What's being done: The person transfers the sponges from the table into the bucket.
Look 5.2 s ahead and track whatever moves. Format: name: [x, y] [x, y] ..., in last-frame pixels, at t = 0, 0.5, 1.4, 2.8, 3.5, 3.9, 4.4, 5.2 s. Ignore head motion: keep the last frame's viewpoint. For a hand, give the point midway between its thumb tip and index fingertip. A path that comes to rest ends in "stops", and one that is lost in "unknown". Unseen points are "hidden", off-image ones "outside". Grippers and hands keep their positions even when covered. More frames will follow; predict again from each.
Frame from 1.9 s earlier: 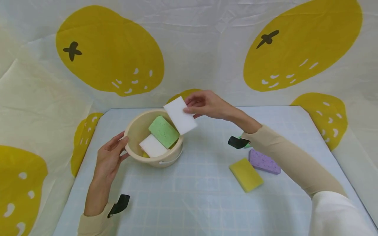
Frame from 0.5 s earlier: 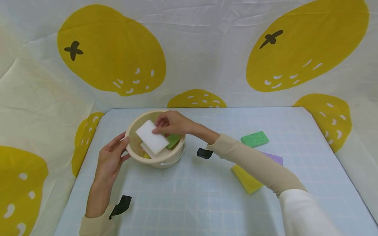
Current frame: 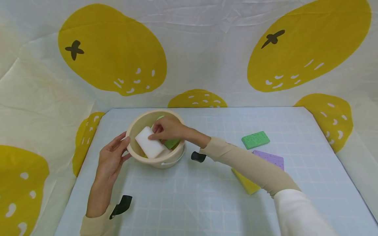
right hand: [150, 138] [151, 141] [162, 129] [206, 120] [226, 122] [237, 125] [249, 128] [254, 138]

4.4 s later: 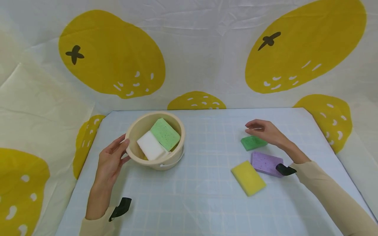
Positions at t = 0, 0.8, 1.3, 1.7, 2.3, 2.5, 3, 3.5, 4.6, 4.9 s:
dark green sponge: [254, 142] [254, 141] [256, 142] [254, 141] [244, 131] [241, 128] [233, 121] [224, 116] [186, 118] [175, 120]
right hand: [248, 129] [253, 139] [255, 142] [256, 140] [249, 131] [245, 128] [239, 121] [230, 115] [190, 116] [178, 119]

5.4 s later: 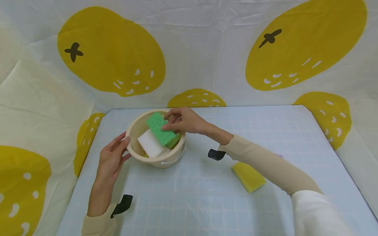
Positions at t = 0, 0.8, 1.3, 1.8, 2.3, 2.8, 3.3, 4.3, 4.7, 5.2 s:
dark green sponge: [161, 128] [148, 143] [149, 144] stops
right hand: [163, 125] [148, 140] [149, 141] [160, 135] [174, 129] [193, 128] [208, 132] [232, 150] [236, 158] [240, 167]

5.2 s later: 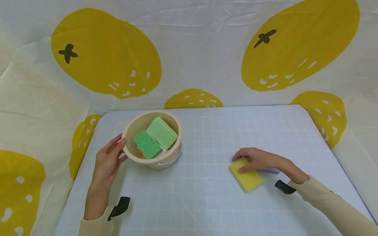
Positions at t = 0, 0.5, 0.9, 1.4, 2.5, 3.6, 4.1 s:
yellow sponge: [246, 174] [244, 175] [239, 175] [229, 166] [211, 146] [184, 125] [170, 122]
right hand: [237, 167] [236, 170] [234, 165] [229, 154] [214, 133] [190, 111] [171, 110]

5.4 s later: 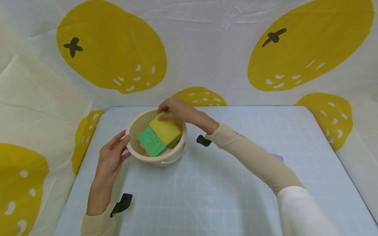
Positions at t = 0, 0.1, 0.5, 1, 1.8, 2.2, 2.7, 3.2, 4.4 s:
right hand: [156, 117] [156, 116] [163, 113] [178, 112] [205, 113] [217, 116] [230, 123] [244, 131] [259, 155]

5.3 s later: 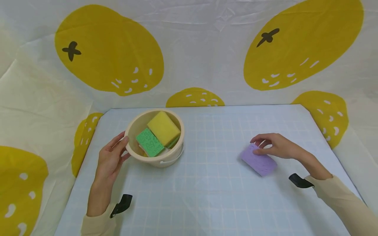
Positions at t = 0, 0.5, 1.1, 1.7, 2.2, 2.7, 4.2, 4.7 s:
purple sponge: [259, 160] [249, 153] [237, 141] [221, 129] [204, 124] [185, 122] [146, 136] [145, 137]
right hand: [254, 150] [249, 142] [239, 128] [226, 115] [209, 111] [190, 109] [144, 124] [141, 125]

